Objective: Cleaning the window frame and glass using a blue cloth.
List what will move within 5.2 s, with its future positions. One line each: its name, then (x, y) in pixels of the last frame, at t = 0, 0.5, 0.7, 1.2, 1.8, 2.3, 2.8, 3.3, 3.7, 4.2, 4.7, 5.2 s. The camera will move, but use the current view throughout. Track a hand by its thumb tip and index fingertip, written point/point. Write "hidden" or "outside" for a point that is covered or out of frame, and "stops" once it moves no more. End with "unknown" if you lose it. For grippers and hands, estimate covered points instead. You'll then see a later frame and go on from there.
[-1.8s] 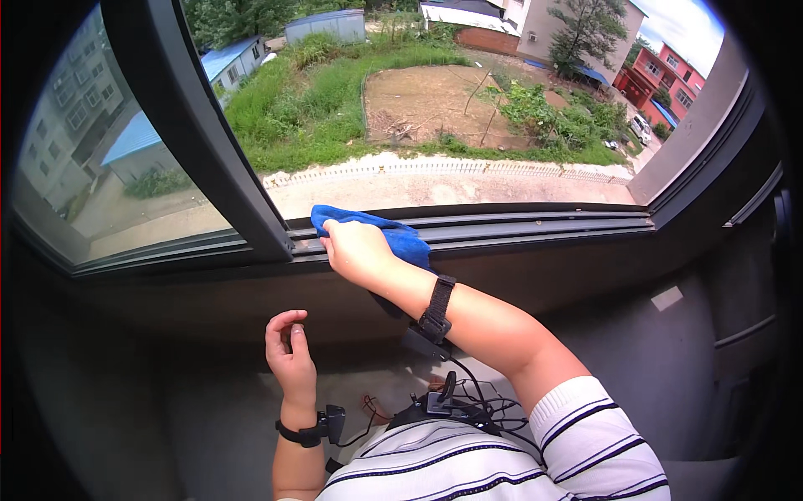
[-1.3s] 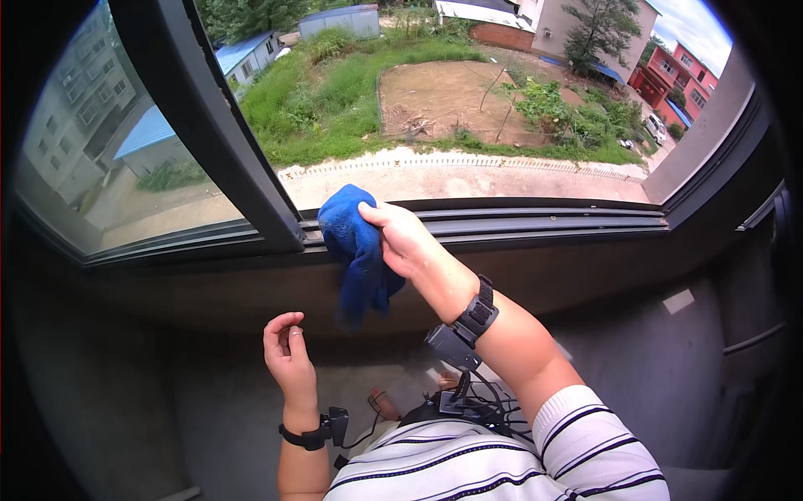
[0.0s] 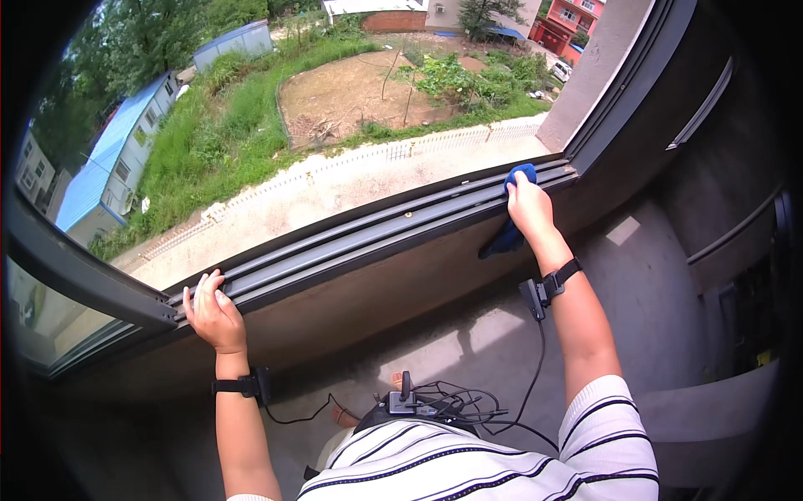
blue cloth: (512, 207) (389, 235) (344, 248) (369, 273) (536, 197) (481, 202) (373, 246) (226, 292) (191, 343) (277, 332) (266, 309) (165, 417)
left hand: (217, 293)/(219, 277) (219, 292)/(221, 277) (221, 291)/(222, 276) (222, 290)/(222, 277) (219, 291)/(221, 280) (217, 290)/(219, 279) (219, 288)/(220, 278) (211, 394)/(207, 382) (220, 429)/(217, 420) (231, 438)/(226, 429) (230, 440)/(225, 432) (192, 420)/(167, 410)
right hand: (509, 185)/(515, 179) (362, 238)/(369, 237) (304, 264)/(310, 261) (432, 202)/(414, 199) (539, 178)/(546, 170) (474, 197)/(476, 195) (335, 259)/(334, 252) (215, 320)/(209, 313) (178, 320)/(171, 317) (289, 283)/(275, 271) (238, 283)/(243, 269) (161, 439)/(162, 429)

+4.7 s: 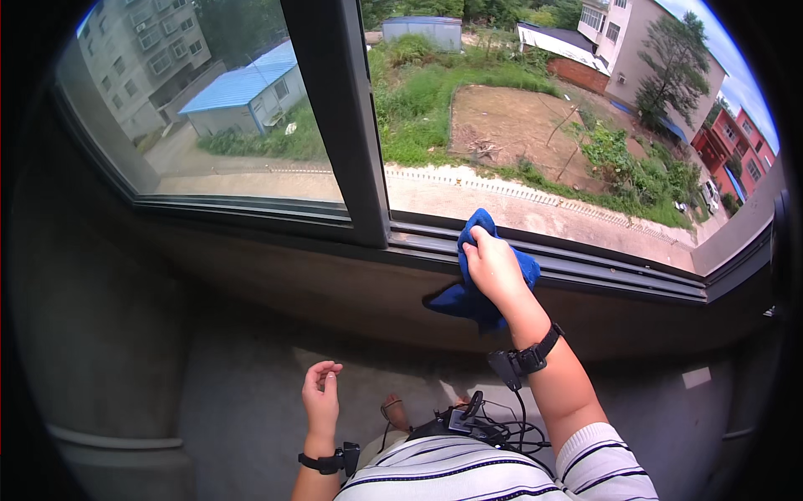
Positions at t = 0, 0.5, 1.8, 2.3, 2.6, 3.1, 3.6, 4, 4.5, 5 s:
blue cloth: (474, 282) (294, 319) (367, 236) (325, 235) (375, 257) (328, 245) (281, 247) (262, 151) (242, 119) (295, 206)
dark-framed sliding window sash: (220, 94) (220, 94) (241, 121) (241, 110) (236, 104) (242, 101) (240, 97) (238, 96) (230, 79) (213, 79)
left hand: (331, 373)/(331, 363) (319, 337)/(292, 312) (362, 255)/(369, 215) (310, 243)/(332, 213) (358, 260)/(369, 218) (310, 263)/(331, 230) (261, 241)/(272, 220) (272, 154)/(254, 122) (240, 114)/(222, 81) (292, 201)/(297, 178)
right hand: (464, 247)/(472, 238) (282, 338)/(287, 328) (343, 100)/(378, 92) (357, 105)/(406, 96) (356, 100)/(407, 93) (349, 105)/(404, 92) (353, 102)/(404, 93) (364, 98)/(411, 92) (360, 102)/(407, 92) (373, 101)/(414, 93)

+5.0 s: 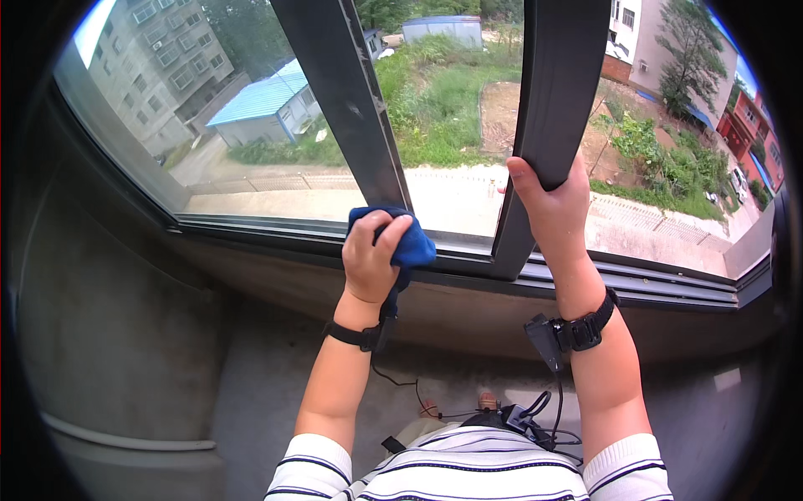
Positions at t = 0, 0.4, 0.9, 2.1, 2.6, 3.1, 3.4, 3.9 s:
blue cloth: (404, 243) (372, 228) (385, 258) (443, 190) (516, 184) (644, 56) hidden (637, 173)
dark-framed sliding window sash: (314, 113) (321, 123) (285, 118) (203, 96) (221, 54) (343, 152) stops
dark-framed sliding window sash: (226, 113) (226, 113) (226, 113) (220, 92) (357, 67) outside stops
left hand: (397, 236)/(409, 218) (369, 222)/(358, 201) (379, 258)/(376, 238) (432, 228)/(365, 195) (421, 191)/(341, 158) unknown
right hand: (501, 158)/(528, 147) (501, 157)/(526, 146) (458, 156)/(496, 133) (400, 103)/(375, 124) (496, 122)/(462, 132) (627, 30)/outside unknown

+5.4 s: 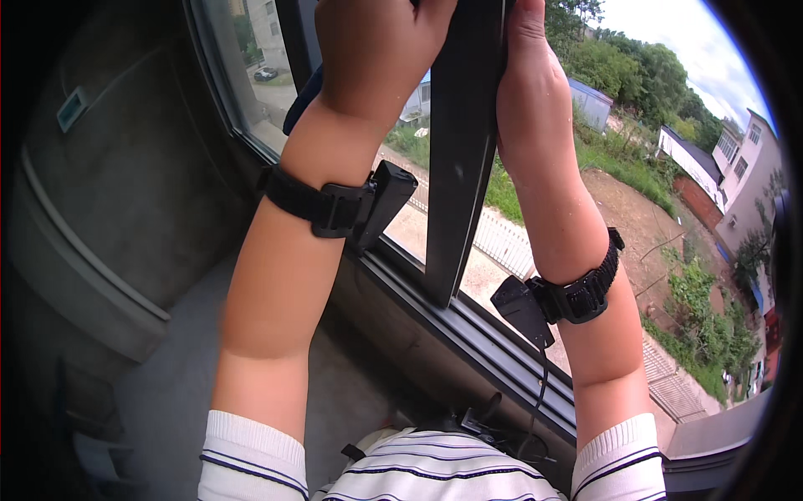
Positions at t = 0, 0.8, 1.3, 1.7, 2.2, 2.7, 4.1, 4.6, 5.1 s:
blue cloth: (301, 106) (441, 221) (428, 272) (376, 255) (395, 251) (403, 255) (428, 295) (406, 290) (470, 318)
dark-framed sliding window sash: (408, 138) (408, 138) (408, 138) (408, 138) (408, 138) (408, 138) (432, 240) (473, 241) (466, 239)
left hand: outside (452, 243)/(469, 240) (434, 296)/(449, 290) (368, 244)/(360, 228) (415, 269)/(416, 255) (407, 281)/(426, 264) (462, 318)/(458, 318) (396, 271)/(395, 257) (482, 344)/(490, 326)
right hand: outside (554, 33)/(509, 39) (545, 44)/(504, 29) (536, 38)/(494, 22) unknown

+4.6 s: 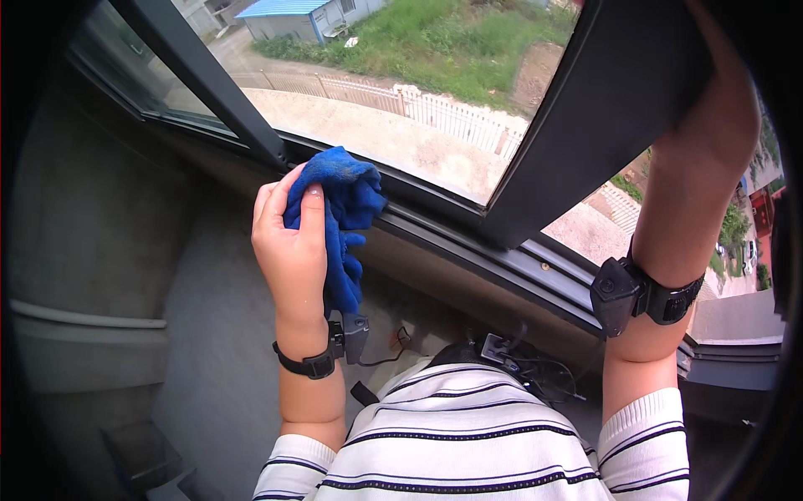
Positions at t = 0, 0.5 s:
blue cloth: (341, 207) (445, 220)
left hand: (317, 186)/(312, 168) (471, 251)/(477, 225)

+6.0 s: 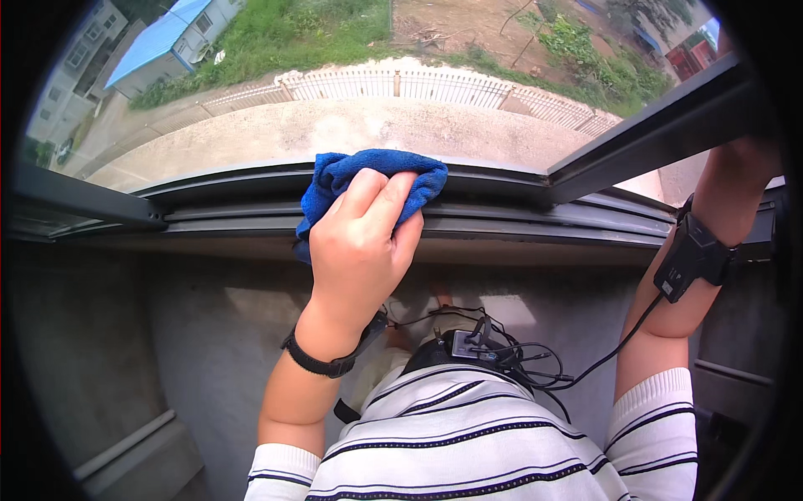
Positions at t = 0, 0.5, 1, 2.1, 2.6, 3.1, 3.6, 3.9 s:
blue cloth: (366, 182) (428, 216) (600, 207) (656, 184) (679, 135) hidden (586, 193) (706, 113)
left hand: (409, 210)/(415, 177) (439, 235)/(443, 213) (618, 248)/(618, 199) (401, 178)/(394, 181) stops

